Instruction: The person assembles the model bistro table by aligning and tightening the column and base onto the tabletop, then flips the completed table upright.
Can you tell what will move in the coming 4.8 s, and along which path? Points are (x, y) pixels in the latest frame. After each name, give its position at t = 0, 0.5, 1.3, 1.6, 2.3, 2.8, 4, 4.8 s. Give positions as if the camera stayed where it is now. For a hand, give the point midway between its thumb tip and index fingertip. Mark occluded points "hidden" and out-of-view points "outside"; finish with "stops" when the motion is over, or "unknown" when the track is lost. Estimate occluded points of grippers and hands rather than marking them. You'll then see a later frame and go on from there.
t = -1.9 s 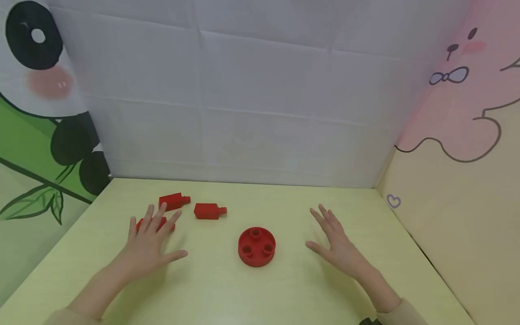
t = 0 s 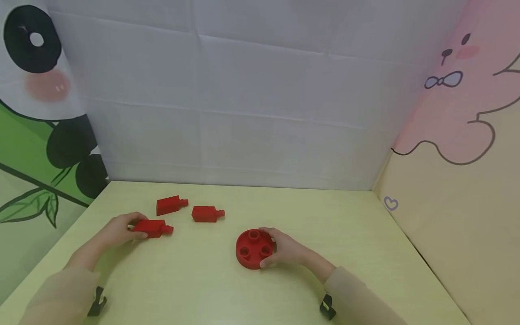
red table leg with threaded tip: (152, 228) (158, 226) (181, 213) (194, 216) (233, 229) (243, 239) stops
left hand: (142, 229) (148, 225) (173, 210) (187, 210) (232, 226) (241, 237) (241, 239) (237, 237)

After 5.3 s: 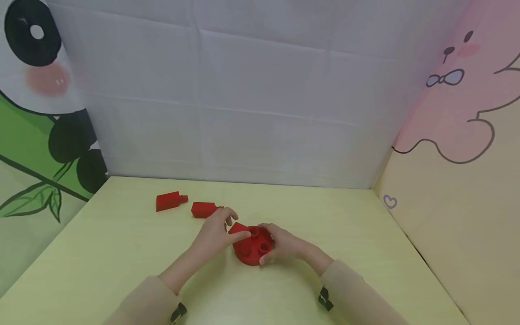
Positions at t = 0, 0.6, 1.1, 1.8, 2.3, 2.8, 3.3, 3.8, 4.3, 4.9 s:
left hand: (236, 227) (239, 227) (240, 226) (242, 227) (246, 231) (242, 235) (241, 229) (244, 234) (243, 238) (235, 236)

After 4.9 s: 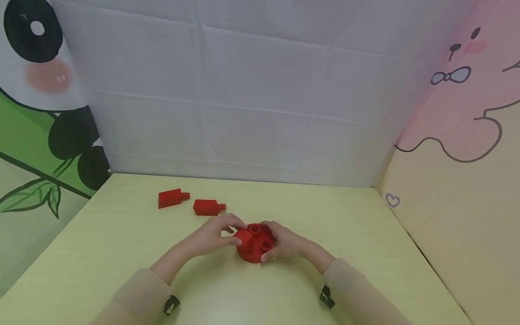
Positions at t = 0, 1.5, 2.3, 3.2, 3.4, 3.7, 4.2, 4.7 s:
red table leg with threaded tip: (244, 239) (243, 238) (244, 238) (244, 238) (243, 237) (246, 236) (255, 237) (262, 236)
left hand: (238, 235) (239, 237) (218, 209) (195, 204) (195, 205) (195, 206) (189, 203) (191, 197)
right hand: (252, 240) (253, 241) (253, 236) (231, 231) (231, 231) (233, 231) (242, 234) (251, 233)

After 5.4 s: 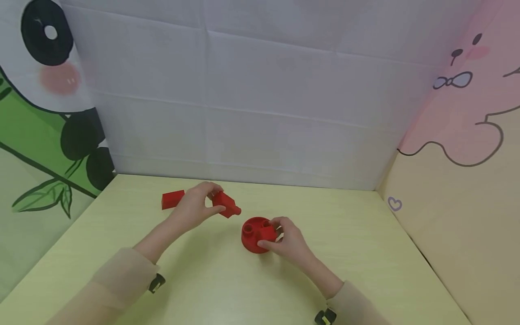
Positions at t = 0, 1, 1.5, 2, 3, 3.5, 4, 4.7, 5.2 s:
red table leg with threaded tip: (267, 235) (273, 229) stops
red table leg with threaded tip: (226, 204) (242, 217) (248, 220) (252, 223) (254, 226) (255, 223) (256, 223) (248, 229) (244, 230)
left hand: (216, 199) (240, 212) (248, 219) (252, 222) (254, 225) (257, 222) (254, 223) (246, 228) (240, 228)
right hand: (258, 231) (266, 226) stops

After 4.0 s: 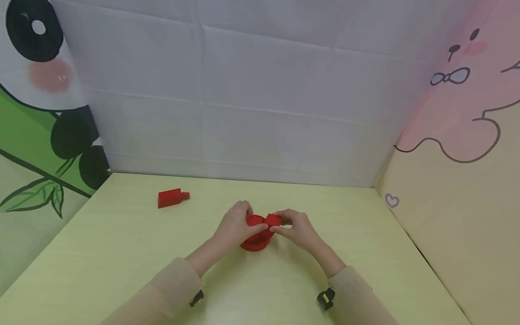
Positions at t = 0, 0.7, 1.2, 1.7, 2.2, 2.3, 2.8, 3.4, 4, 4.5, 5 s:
red table leg with threaded tip: (254, 222) (247, 228) (242, 229) (241, 226) (241, 225) (241, 225) (243, 223) (243, 221) (247, 222) (251, 223) (252, 221)
left hand: (252, 221) (244, 226) (238, 226) (239, 221) (238, 225) (238, 224) (238, 219) (239, 216) (241, 217) (245, 216) (246, 219)

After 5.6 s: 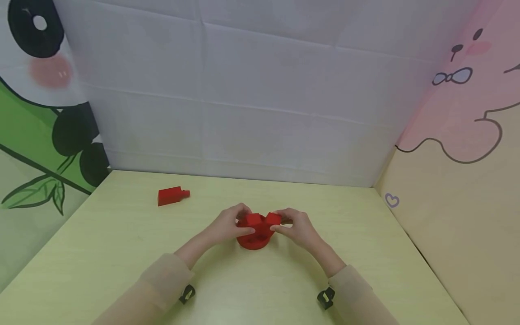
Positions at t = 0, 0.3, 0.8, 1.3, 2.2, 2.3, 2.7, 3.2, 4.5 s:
red table leg with threaded tip: (253, 222) (252, 226) (252, 226) (251, 224) (247, 227) (246, 227) stops
left hand: (246, 222) (246, 224) (248, 221) (250, 222) (245, 226) (244, 226) (241, 226) (240, 227) (203, 193)

